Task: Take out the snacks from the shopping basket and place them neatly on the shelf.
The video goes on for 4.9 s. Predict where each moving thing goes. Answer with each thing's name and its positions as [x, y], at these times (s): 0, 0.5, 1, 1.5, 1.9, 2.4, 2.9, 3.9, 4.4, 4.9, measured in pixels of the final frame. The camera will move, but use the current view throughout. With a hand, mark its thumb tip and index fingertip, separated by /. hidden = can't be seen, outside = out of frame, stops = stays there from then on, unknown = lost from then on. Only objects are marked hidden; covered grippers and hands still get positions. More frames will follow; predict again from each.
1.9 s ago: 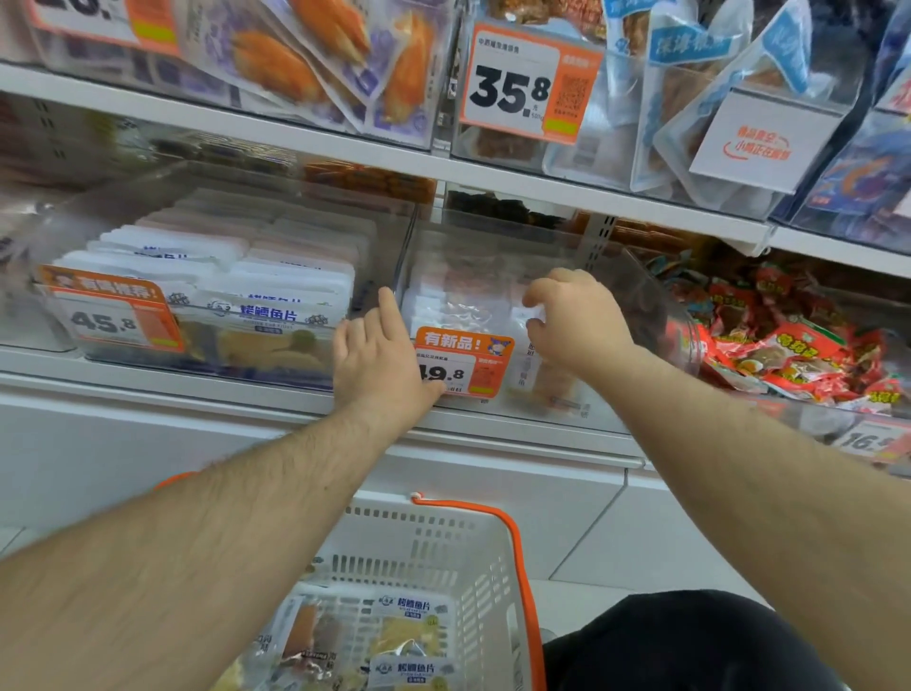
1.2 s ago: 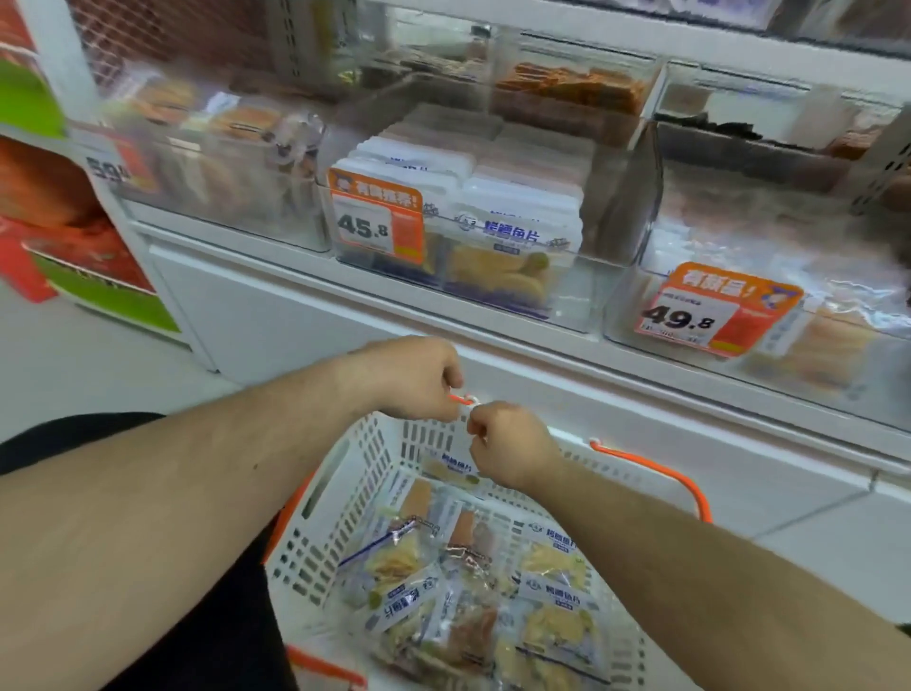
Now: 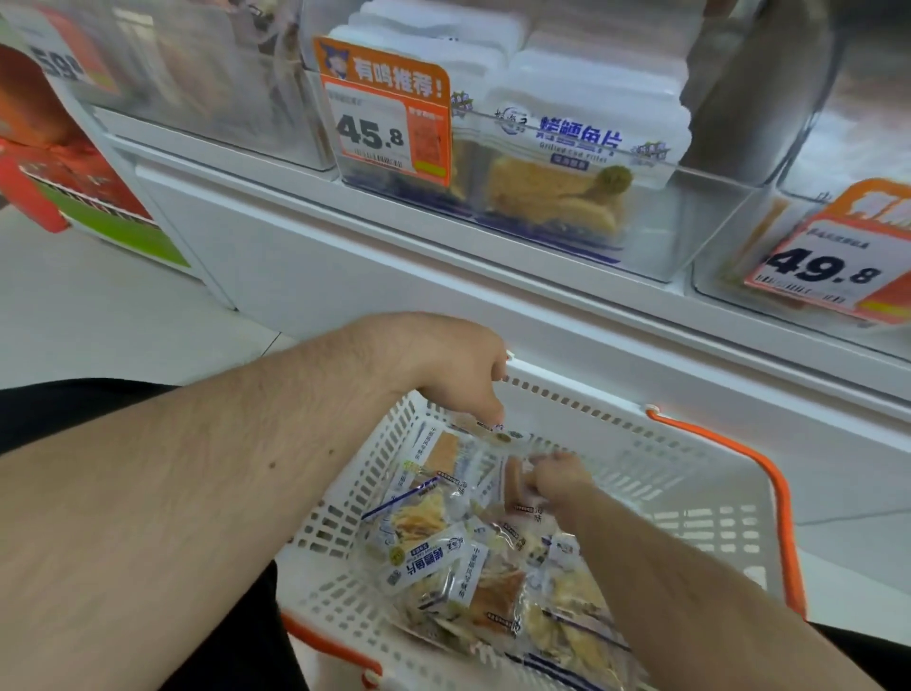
clear packet of reddish-brown squid: [515, 484] [578, 405] [709, 366] [816, 363] outside outside outside outside stops
white and blue cod fillet packet: [487, 424] [487, 424] [487, 424] [487, 424] [487, 424] [487, 424] [487, 424] [487, 424] [474, 423] [496, 384]
left hand: [508, 416]/[502, 373] [528, 423]/[493, 376] [635, 347]/[644, 354] [738, 299]/[754, 317] outside [871, 251]/[806, 73] [866, 252]/[801, 76] [508, 447]/[503, 402] [439, 397]/[446, 388] [460, 370]/[461, 316]
right hand: [538, 482]/[530, 464] [597, 409]/[572, 378] [755, 375]/[787, 314] [829, 340]/[857, 320] outside outside outside [565, 427]/[553, 433] [497, 443]/[490, 410] [546, 385]/[530, 379]

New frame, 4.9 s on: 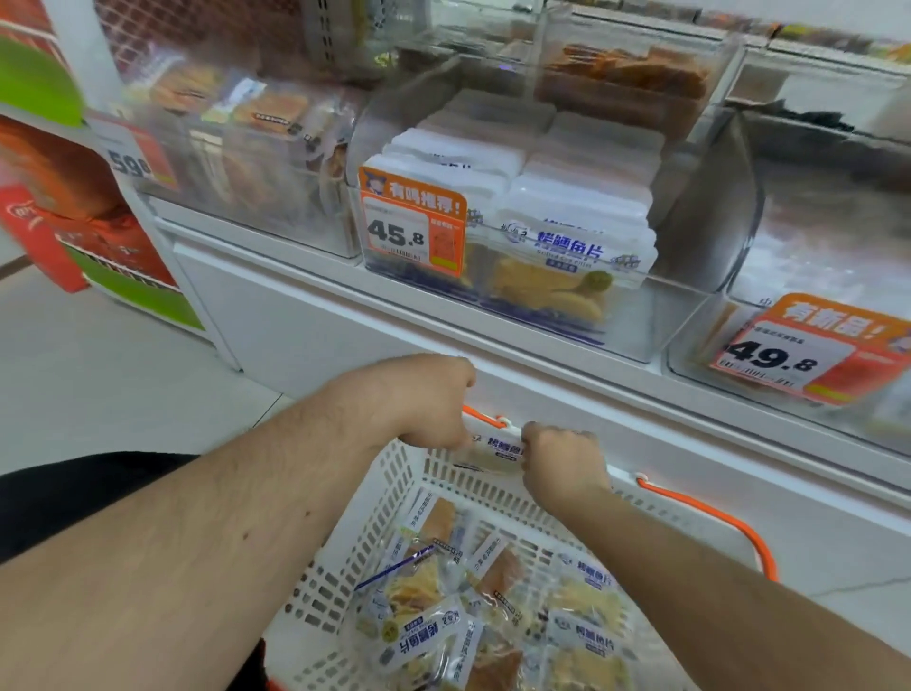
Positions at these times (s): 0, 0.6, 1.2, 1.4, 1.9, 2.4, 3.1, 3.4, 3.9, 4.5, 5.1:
white and blue cod fillet packet: [492, 449] [555, 328] [597, 179] [585, 163] [569, 213] [557, 258] [559, 279] stops
white and blue cod fillet packet: [413, 598] [413, 598] [413, 598] [413, 598] [413, 598] [413, 598] [413, 598] [413, 598] [413, 598] [413, 598] [436, 562]
left hand: [468, 436]/[467, 386] [523, 363]/[526, 329] [509, 276]/[488, 245] [500, 279]/[480, 245] [506, 292]/[485, 259] [514, 303]/[495, 271] [518, 312]/[501, 279] [529, 326]/[509, 290] [520, 322]/[505, 290] [438, 530]/[432, 501] [455, 507]/[454, 474]
right hand: [542, 451]/[527, 445] [598, 329]/[612, 318] [643, 162]/[664, 165] [632, 153]/[650, 159] [600, 198]/[598, 195] [585, 232]/[595, 242] [569, 224]/[554, 247] [562, 204]/[562, 221] [611, 174]/[637, 204] [462, 524]/[465, 535] [469, 542]/[465, 555]

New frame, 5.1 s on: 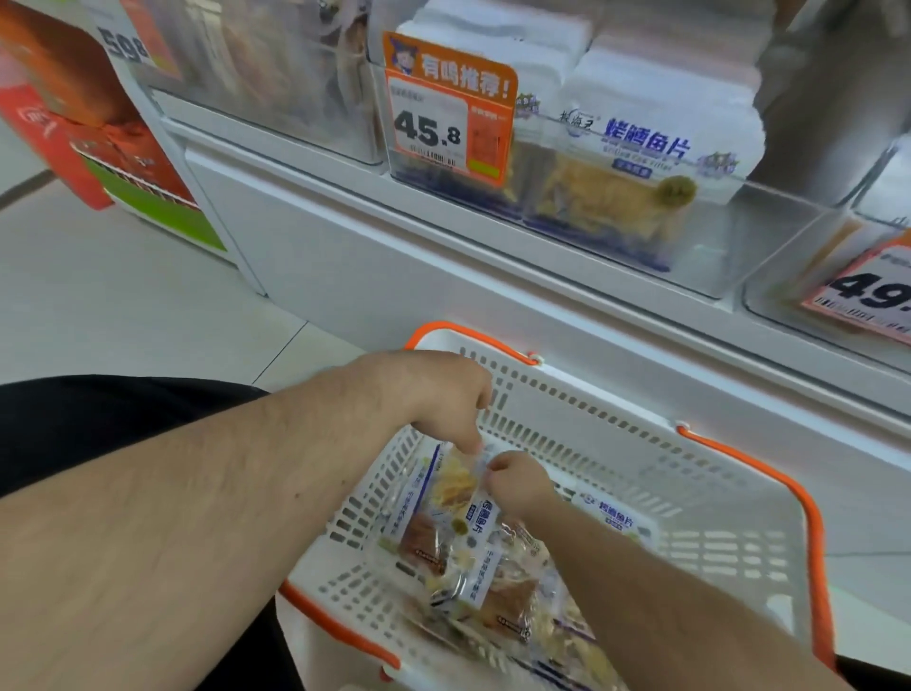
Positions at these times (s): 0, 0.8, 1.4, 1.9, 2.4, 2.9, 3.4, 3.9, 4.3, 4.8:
white and blue cod fillet packet: [458, 493] outside outside outside outside outside outside outside [704, 91] [621, 164]
left hand: [482, 444]/[482, 411] [596, 36]/[562, 37] outside outside outside outside [645, 88]/[657, 64] [631, 154]/[627, 101] [617, 117]/[598, 91] [597, 107]/[613, 90]
right hand: [492, 477]/[488, 489] outside outside/[757, 11] [778, 0]/[717, 78] [766, 6]/[684, 100] outside outside outside [755, 86]/[771, 89] [653, 119]/[692, 139]

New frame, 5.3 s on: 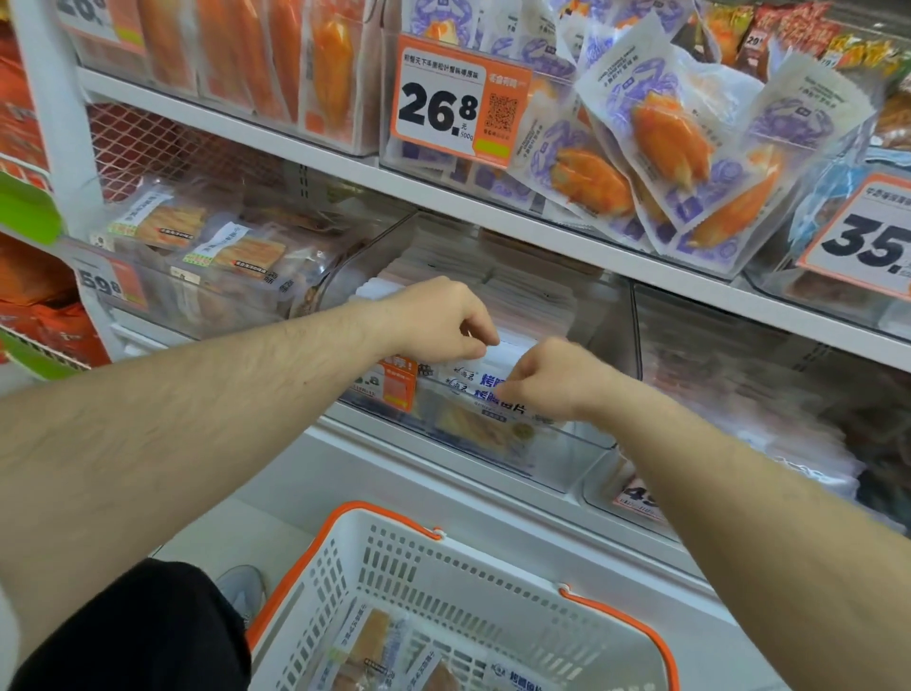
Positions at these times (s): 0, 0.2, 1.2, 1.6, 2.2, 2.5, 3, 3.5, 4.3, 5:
clear packet of reddish-brown squid: hidden outside outside outside outside [426, 666] [608, 681] [825, 660] [849, 556] [800, 550]
left hand: [482, 344]/[496, 337] [484, 348]/[496, 343] [397, 618]/[385, 599] unknown
right hand: [498, 388]/[524, 406] [528, 368]/[533, 361] [437, 678]/outside outside outside/[395, 688] [464, 604]/[465, 612] [631, 573]/[649, 592] [780, 608]/[799, 610] [864, 523]/[827, 521] [848, 498]/[817, 484]

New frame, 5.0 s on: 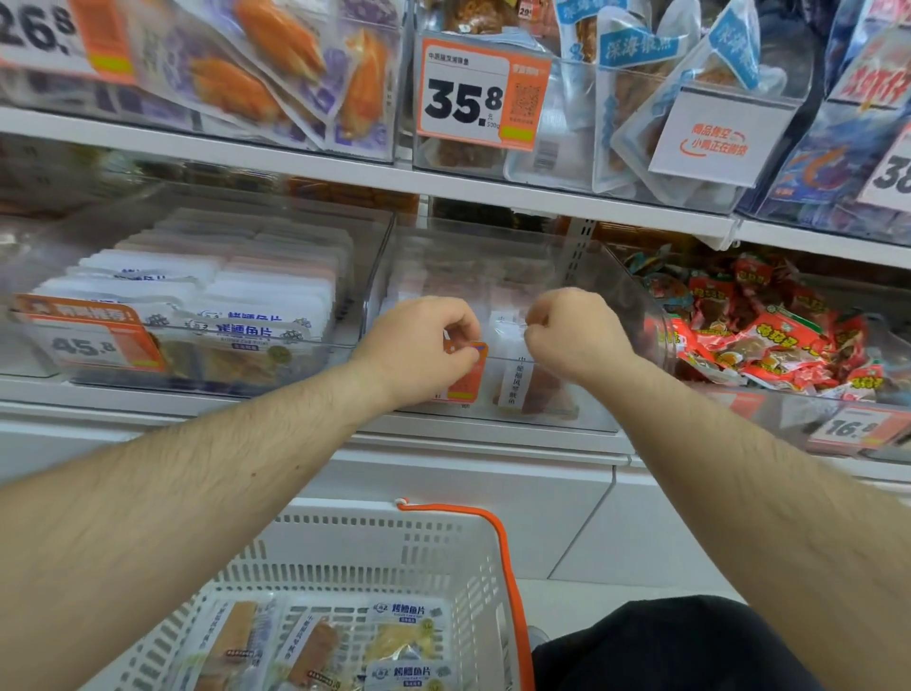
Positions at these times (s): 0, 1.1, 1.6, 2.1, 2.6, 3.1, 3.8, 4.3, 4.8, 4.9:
clear packet of orange-brown squid: [231, 631] [231, 631] [231, 631] [260, 614] [331, 535] [397, 456] [578, 289] [557, 341] [539, 377] [541, 381]
left hand: [472, 348]/[479, 342] [206, 571]/[237, 536] unknown
right hand: [541, 327]/[529, 328] [269, 657]/[272, 626] [253, 678]/[268, 624] [276, 581]/[262, 582] [331, 480]/[288, 497] [419, 393]/[398, 376] [605, 282]/[595, 269] [578, 329]/[563, 321] [555, 352]/[543, 362] [555, 354]/[555, 368]

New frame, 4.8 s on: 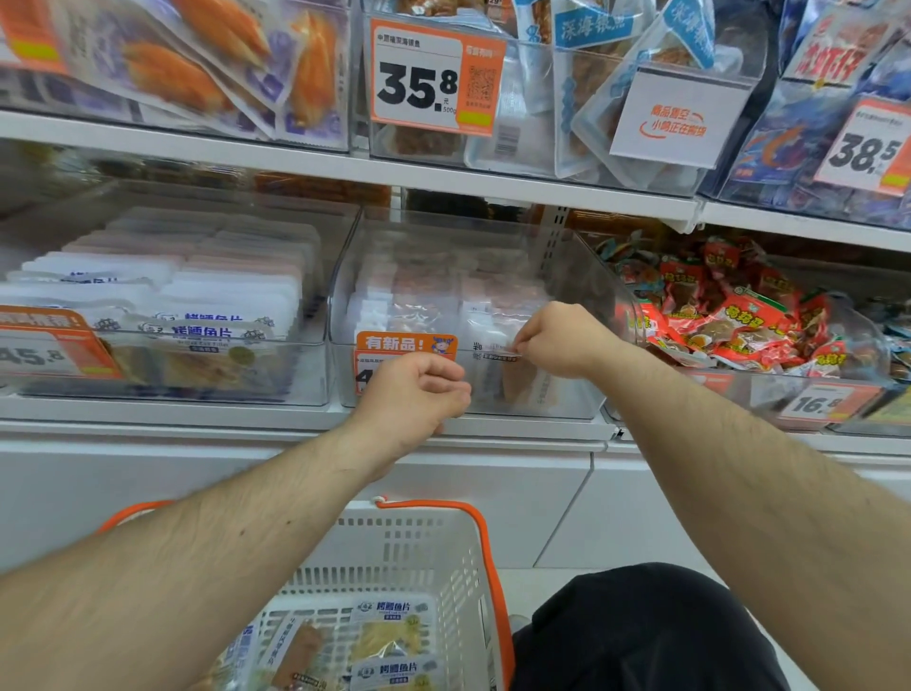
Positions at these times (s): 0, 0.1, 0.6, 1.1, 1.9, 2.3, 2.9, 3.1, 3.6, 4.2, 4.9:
white and blue cod fillet packet: [396, 675] [396, 675] [396, 675] [396, 675] [396, 675] [396, 675] [396, 675] [396, 675] [396, 675] outside [289, 533]
left hand: [469, 395]/[467, 375] [470, 399]/[469, 377] [497, 350]/[507, 317] [503, 357]/[514, 323] [513, 294]/[486, 266] [520, 324]/[507, 297] [433, 370]/[444, 341] [350, 451]/[368, 419] [259, 606]/[274, 592] [274, 633]/[281, 625] [267, 531]/[271, 495]
right hand: [527, 342]/[516, 352] [527, 344]/[528, 358] [560, 280]/[561, 304] [549, 282]/[523, 311] [534, 230]/[523, 244] [556, 270]/[544, 321] [511, 274]/[504, 287] [392, 354]/[383, 371] [357, 629]/[368, 637] outside/[386, 655] [304, 532]/[308, 514]

